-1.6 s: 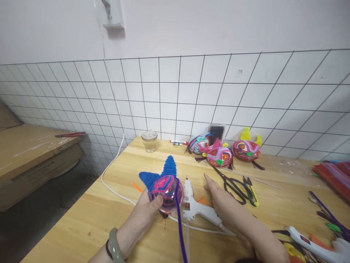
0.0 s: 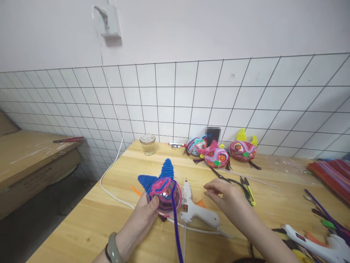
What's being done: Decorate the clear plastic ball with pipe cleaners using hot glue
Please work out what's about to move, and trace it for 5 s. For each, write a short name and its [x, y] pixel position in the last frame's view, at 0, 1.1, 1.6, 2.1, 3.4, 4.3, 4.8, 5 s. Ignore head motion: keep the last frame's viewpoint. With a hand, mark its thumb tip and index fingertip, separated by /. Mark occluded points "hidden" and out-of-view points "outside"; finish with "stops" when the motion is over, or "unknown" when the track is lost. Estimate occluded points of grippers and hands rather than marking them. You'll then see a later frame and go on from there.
left hand: [158, 195]/[171, 185] [162, 204]/[172, 189] [162, 204]/[174, 190] [162, 203]/[174, 191] [160, 198]/[173, 188] stops
right hand: [209, 189]/[204, 192] [195, 207]/[178, 195] [194, 211]/[177, 204] [200, 206]/[184, 199] [191, 212]/[173, 199] [194, 215]/[173, 200] [191, 217]/[175, 204] [191, 216]/[175, 203]

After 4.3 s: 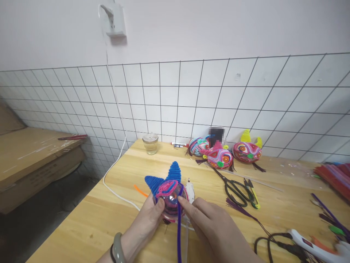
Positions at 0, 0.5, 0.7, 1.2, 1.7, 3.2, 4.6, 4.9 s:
purple pipe cleaner: [179, 221] [178, 221] [178, 221] [177, 221] [177, 221] [179, 221] [181, 194] [178, 222]
right hand: [197, 216]/[177, 200] [195, 217]/[178, 204] [195, 217]/[178, 203] [195, 217]/[178, 203] [195, 217]/[178, 203] [184, 220]/[178, 202] [190, 221]/[176, 201] [188, 219]/[174, 199]

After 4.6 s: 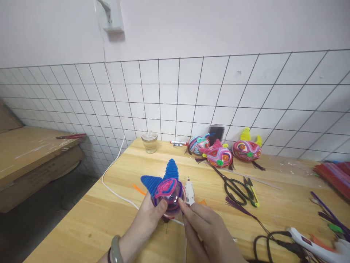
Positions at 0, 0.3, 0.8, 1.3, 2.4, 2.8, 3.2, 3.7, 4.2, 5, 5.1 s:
clear plastic ball with blue ears and pink trim: [169, 197] [169, 197] [170, 199] [171, 201] [170, 199] [173, 203] [173, 204] [166, 194] [156, 185] [155, 182] [155, 182]
purple pipe cleaner: [180, 193] [177, 221] [178, 221] [175, 221] [162, 219] [174, 223] [174, 223] [166, 215] [137, 192] [156, 194] [158, 194]
white hot glue gun: [190, 196] [190, 196] [190, 196] [190, 196] [190, 196] [190, 196] [190, 196] [190, 196] [192, 208] [197, 192] [196, 196]
left hand: [166, 198]/[171, 189] [166, 197]/[172, 191] [164, 194]/[173, 187] [163, 193]/[174, 190] [156, 183]/[174, 184] [161, 189]/[178, 188] [163, 189]/[179, 188] [155, 180]/[169, 181] [145, 174]/[161, 177] unknown
right hand: [189, 220]/[175, 200] [187, 218]/[173, 199] [186, 217]/[176, 202] [188, 219]/[177, 202] [199, 200]/[188, 187] [198, 210]/[179, 199] [197, 209]/[178, 199] [211, 213]/[204, 193] [212, 218]/[197, 204] [202, 193]/[209, 220] [202, 196]/[210, 223]

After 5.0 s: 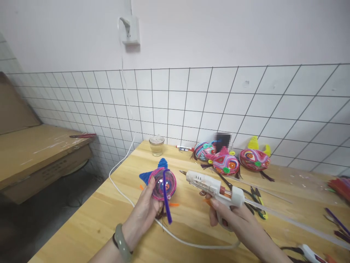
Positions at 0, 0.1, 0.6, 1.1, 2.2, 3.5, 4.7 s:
clear plastic ball with blue ears and pink trim: [162, 184] [162, 184] [166, 189] [169, 191] stops
purple pipe cleaner: [163, 195] [166, 196] [157, 195] [157, 199] [158, 200] stops
white hot glue gun: [214, 189] [214, 192] [207, 199] [207, 197] [208, 198] [206, 201] [204, 204]
right hand: [210, 198]/[216, 226] [209, 201]/[217, 229] [203, 212]/[214, 243] [203, 211]/[213, 239] [203, 211]/[200, 219] [202, 214]/[212, 236] [203, 218]/[209, 232]

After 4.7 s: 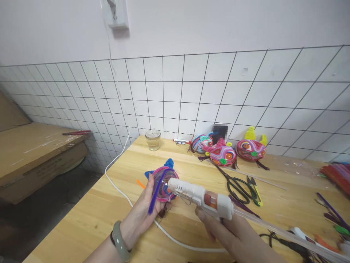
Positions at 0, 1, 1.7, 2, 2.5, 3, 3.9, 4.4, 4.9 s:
clear plastic ball with blue ears and pink trim: [165, 184] [160, 180] [163, 183] [166, 185] [167, 186] [169, 187] [169, 188] stops
purple pipe cleaner: [156, 191] [166, 188] [189, 209] [192, 206] [187, 204] [182, 197] [181, 189] [180, 187] [179, 187]
white hot glue gun: [199, 197] [215, 178] [199, 195] [203, 199] stops
left hand: [154, 174]/[169, 177] [152, 171]/[163, 171] [162, 181]/[163, 172] [171, 191]/[168, 177] [174, 193]/[168, 177] [175, 193]/[169, 177] [175, 194]/[169, 178] [172, 194]/[170, 182] [171, 194]/[167, 177]
right hand: [199, 210]/[204, 223] [208, 187]/[208, 199] [206, 198]/[199, 189] [193, 206]/[185, 190] [188, 214]/[177, 195] [188, 215]/[179, 197] stops

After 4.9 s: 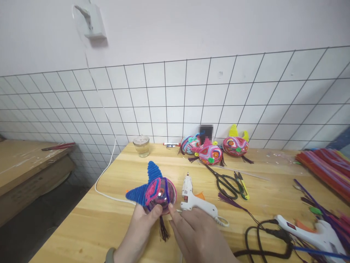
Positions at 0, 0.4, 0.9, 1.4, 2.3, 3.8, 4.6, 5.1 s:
clear plastic ball with blue ears and pink trim: [161, 195] [161, 194] [161, 194] [161, 195] [160, 195] [163, 199] [165, 202] [169, 204]
purple pipe cleaner: [167, 193] [167, 192] [167, 192] [168, 192] [169, 193] [167, 222] [168, 227] [165, 230]
left hand: [159, 201]/[156, 184] [159, 201]/[156, 184] [159, 201]/[157, 187] [159, 201]/[158, 185] [161, 201]/[158, 188] [161, 198]/[164, 190] [162, 202]/[168, 189] [157, 195]/[171, 192]
right hand: [178, 220]/[168, 207] [177, 220]/[168, 209] [178, 219]/[169, 208] [178, 219]/[168, 207] [176, 221]/[169, 206] [183, 221]/[171, 210] [177, 220]/[172, 212] [177, 220]/[174, 214]

